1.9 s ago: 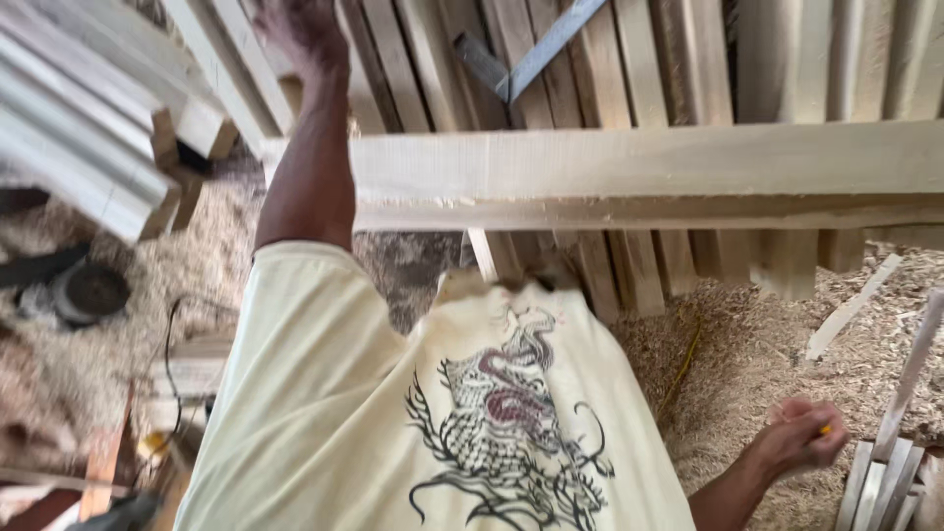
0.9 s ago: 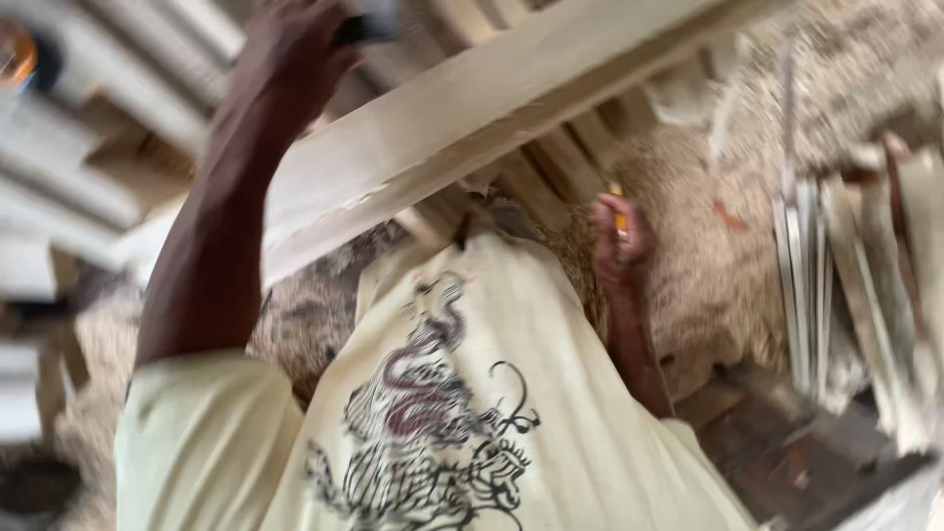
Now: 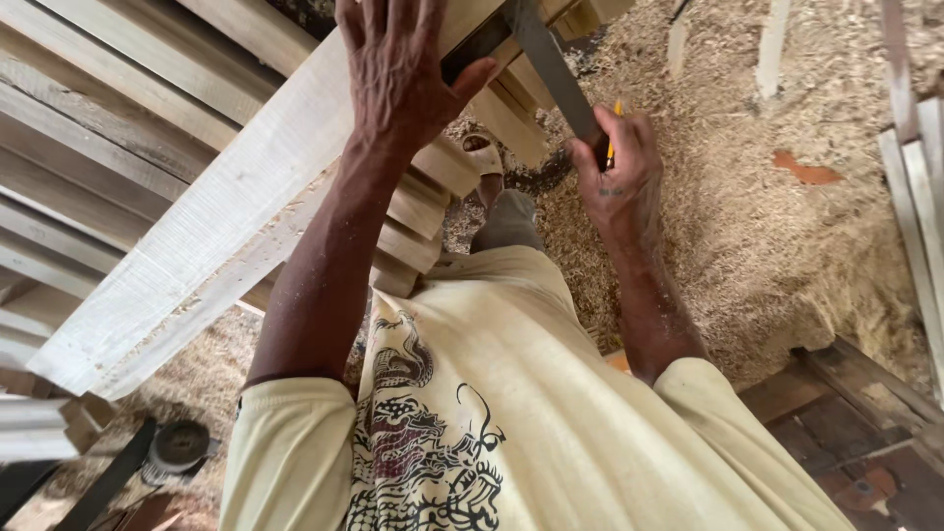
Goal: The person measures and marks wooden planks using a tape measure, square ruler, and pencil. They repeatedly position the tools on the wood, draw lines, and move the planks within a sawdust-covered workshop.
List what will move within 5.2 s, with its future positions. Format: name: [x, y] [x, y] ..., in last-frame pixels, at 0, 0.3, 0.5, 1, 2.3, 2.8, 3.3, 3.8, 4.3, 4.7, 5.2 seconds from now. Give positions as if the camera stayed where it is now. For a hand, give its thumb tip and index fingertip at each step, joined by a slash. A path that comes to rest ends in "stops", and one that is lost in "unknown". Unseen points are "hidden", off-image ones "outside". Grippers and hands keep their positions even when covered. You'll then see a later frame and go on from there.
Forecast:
metal try square: [543, 59] [533, 61] [523, 69] [519, 54] [514, 50] [238, 360] [253, 409] [211, 344] [219, 341] [224, 335] [229, 327]
yellow pencil: [614, 133] [609, 135] [596, 143] [595, 121] [592, 149] [423, 255] [218, 317] [145, 311] [146, 318] [144, 321] [88, 346]
left hand: [492, 71]/outside [461, 86]/outside [458, 90]/outside [460, 70]/outside [462, 64]/outside [218, 294]/[199, 246] [185, 410]/[176, 377] [159, 333]/[174, 345] [156, 335]/[177, 335] [162, 331]/[184, 314] [154, 328]/[191, 317]
right hand: [574, 140]/[599, 111] [566, 154]/[591, 117] [558, 154]/[578, 116] [565, 133]/[575, 98] [572, 143]/[562, 136] [414, 310]/[388, 276] [256, 334]/[224, 334] [181, 321]/[161, 327] [176, 324]/[164, 332] [175, 326]/[163, 334] [110, 353]/[108, 345]

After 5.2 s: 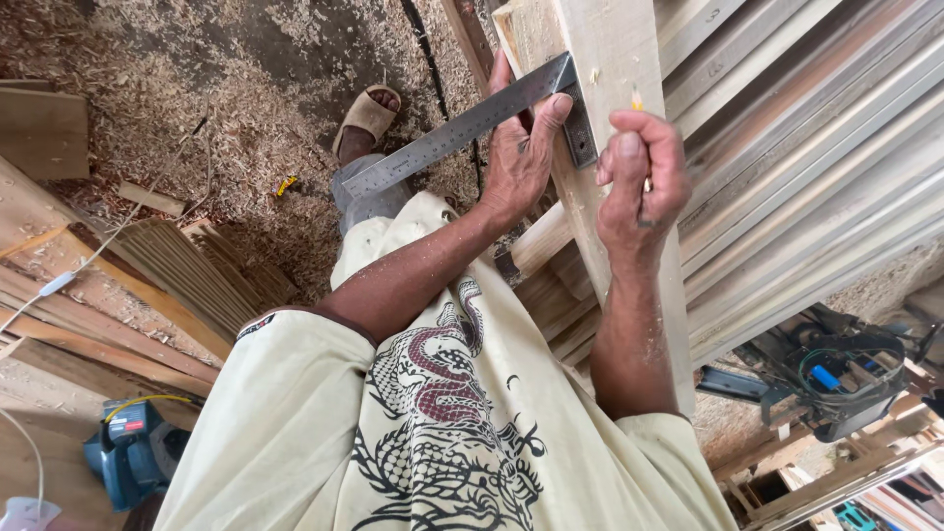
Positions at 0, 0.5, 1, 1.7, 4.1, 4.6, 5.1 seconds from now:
metal try square: [481, 118] [486, 116] [471, 125] [505, 93] hidden [692, 209] [684, 203]
yellow pencil: [637, 106] [628, 25] [568, 45] [436, 151] [644, 288] [653, 309] [639, 313]
left hand: [566, 103]/[499, 53] [571, 95]/[509, 39] stops
right hand: [620, 137]/[620, 119] [615, 21]/[602, 34] [563, 51]/[563, 52] [443, 156]/[441, 155] [667, 271]/[670, 270] [679, 282]/[681, 280] [660, 300]/[662, 295]

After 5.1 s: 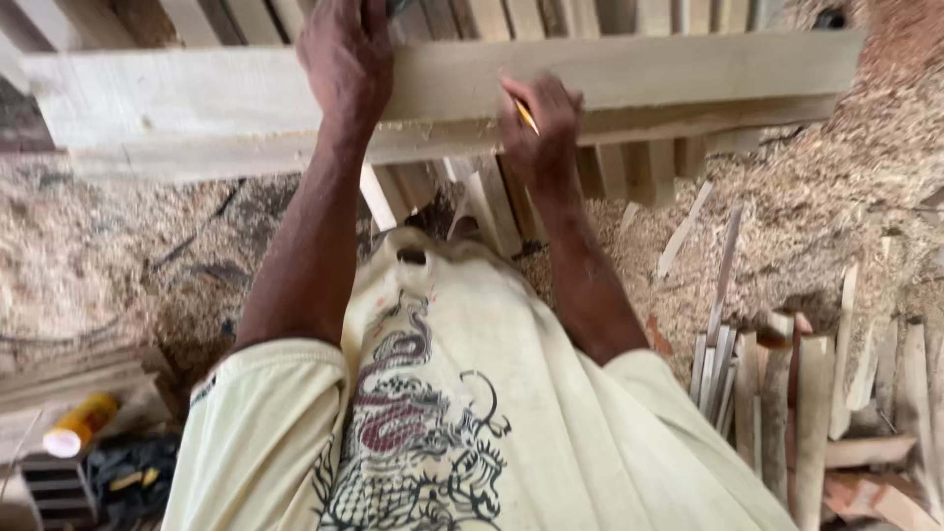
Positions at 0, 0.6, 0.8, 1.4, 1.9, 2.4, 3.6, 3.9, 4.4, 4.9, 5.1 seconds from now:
metal try square: [395, 6] [652, 309] [741, 196] [807, 138] [699, 154] [717, 182] [727, 166] [724, 170] [714, 174] [704, 181] [687, 251]
yellow pencil: [525, 114] [670, 232] [727, 230] [734, 211] [741, 191] [825, 221] hidden hidden hidden [757, 246] [755, 245]
long pale rebated wooden plank: [450, 97] [450, 97] [450, 97] [483, 97] [563, 110] [577, 119] [632, 106] [635, 106] [637, 106] [658, 109] [625, 110]
left hand: outside [614, 308]/[644, 268] [612, 176]/[669, 127] [590, 112]/[618, 92] [691, 123]/[678, 114] [690, 153]/[667, 153] [720, 163]/[703, 159] [716, 164]/[697, 163] [706, 165]/[685, 166] [704, 162]/[681, 153] [652, 177]/[648, 128]
right hand: [517, 80]/[517, 71] [651, 245]/[664, 237] [722, 236]/[712, 241] [774, 190]/[784, 171] [704, 213]/[730, 191] [790, 221]/[803, 211] [723, 208]/[739, 188] [728, 207]/[742, 188] [726, 203]/[735, 186] [734, 247]/[736, 233] [739, 286]/[748, 255]

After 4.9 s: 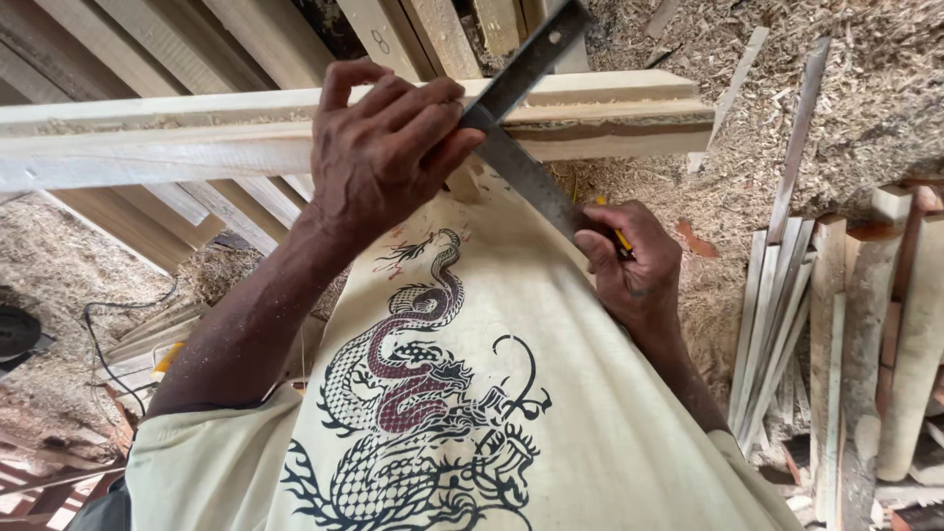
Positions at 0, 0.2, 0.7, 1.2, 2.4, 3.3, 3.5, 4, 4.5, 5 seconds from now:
metal try square: [509, 156] [485, 267] [527, 211] [563, 163] [557, 166] [418, 305] [366, 310] [306, 356] [407, 210] [551, 171]
yellow pencil: [617, 233] [597, 241] [592, 234] [611, 197] [590, 164] [799, 69] [789, 112] [763, 144] [783, 120] [589, 286]
long pale rebated wooden plank: [273, 136] [246, 142] [339, 168] [369, 163] [372, 154] [329, 107] [319, 83] [298, 70] [335, 66] [381, 108]
left hand: [475, 143]/[451, 129] [430, 166]/[391, 103] [497, 212]/[485, 186] [563, 174]/[546, 150] [557, 163]/[527, 154] [352, 380]/[343, 357] [283, 412]/[273, 388] [222, 374]/[222, 351] [296, 250]/[303, 223] [553, 295]/[561, 253]
right hand: [580, 238]/[590, 213] [566, 304]/[585, 258] [592, 256]/[587, 250] [614, 206]/[612, 192] [591, 180]/[581, 172] [793, 83]/[803, 48] [772, 129]/[762, 121] [757, 150]/[739, 168] [781, 139]/[760, 151] [564, 271]/[549, 273]

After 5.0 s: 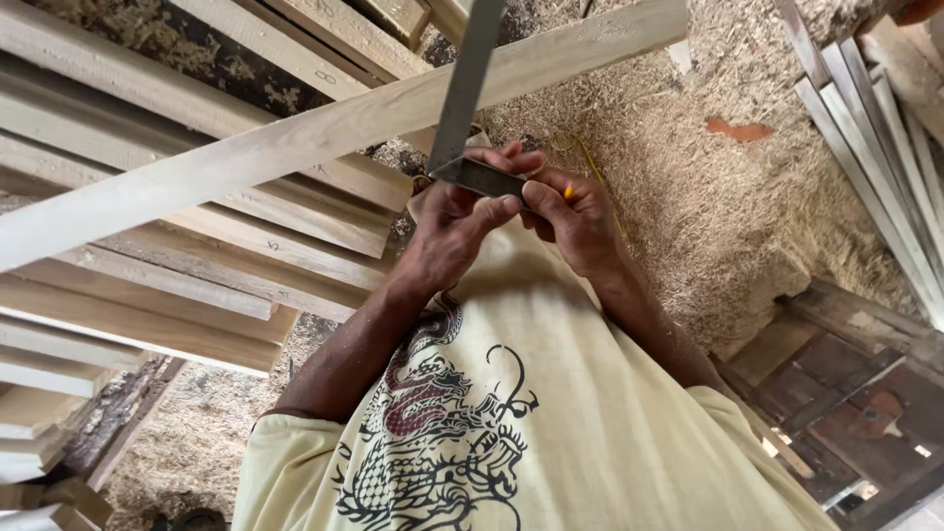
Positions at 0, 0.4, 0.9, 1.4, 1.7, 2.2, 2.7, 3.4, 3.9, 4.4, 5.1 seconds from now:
metal try square: [460, 111] [497, 78] [531, 73] [537, 84] [541, 69] [549, 67] [542, 61] [544, 66] [537, 48] [529, 48] [517, 56]
yellow pencil: [569, 192] [592, 169] [682, 120] [555, 184] [551, 175] [560, 177] [561, 174] [559, 178] [604, 94] [516, 138] [549, 115]
long pale rebated wooden plank: [295, 142] [295, 142] [329, 135] [339, 124] [342, 117] [340, 107] [338, 98] [336, 90] [340, 84] [326, 96] [314, 124]
left hand: [520, 205]/[512, 171] [491, 174]/[493, 106] [469, 152]/[498, 124] [470, 156]/[496, 121] [466, 150]/[496, 122] [468, 149]/[503, 119] [468, 146]/[496, 112] [467, 145]/[496, 110] [468, 142]/[493, 103] [477, 140]/[491, 107] [482, 152]/[489, 107]
right hand: [536, 191]/[529, 204] [556, 161]/[554, 184] [667, 135]/[646, 110] [572, 195]/[560, 168] [564, 187]/[551, 159] [575, 188]/[559, 163] [573, 181]/[557, 157] [575, 183]/[558, 161] [606, 96]/[603, 83] [526, 137]/[537, 146] [523, 110]/[529, 115]

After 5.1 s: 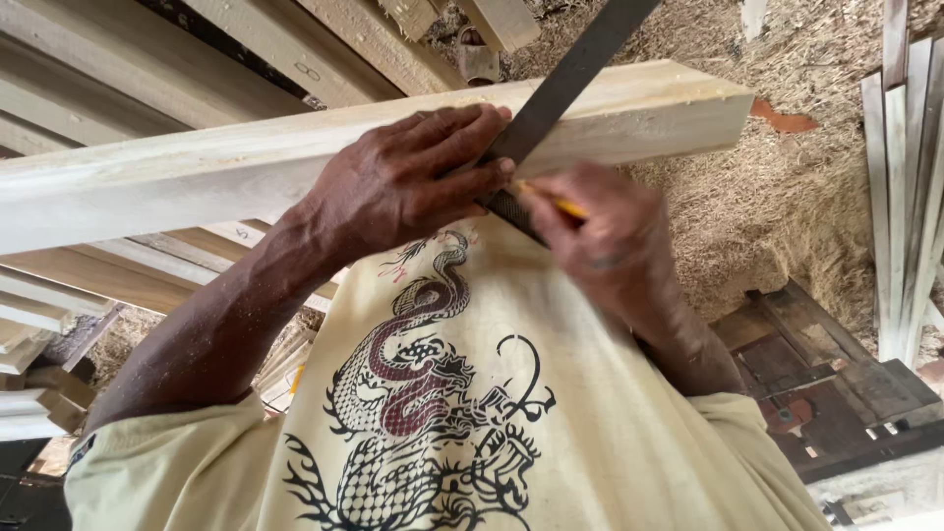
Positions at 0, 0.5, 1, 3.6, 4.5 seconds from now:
metal try square: [543, 111] [505, 122] [603, 222] hidden [347, 384]
long pale rebated wooden plank: [288, 170] [261, 172] [231, 197] [636, 65] [364, 121]
left hand: [480, 211]/[497, 165] [462, 187]/[463, 137] [425, 181]/[363, 119] unknown
right hand: [533, 191]/[539, 195] [508, 206]/[510, 213] [541, 248]/[538, 245] [682, 137]/[685, 94] [560, 190]/[594, 157]

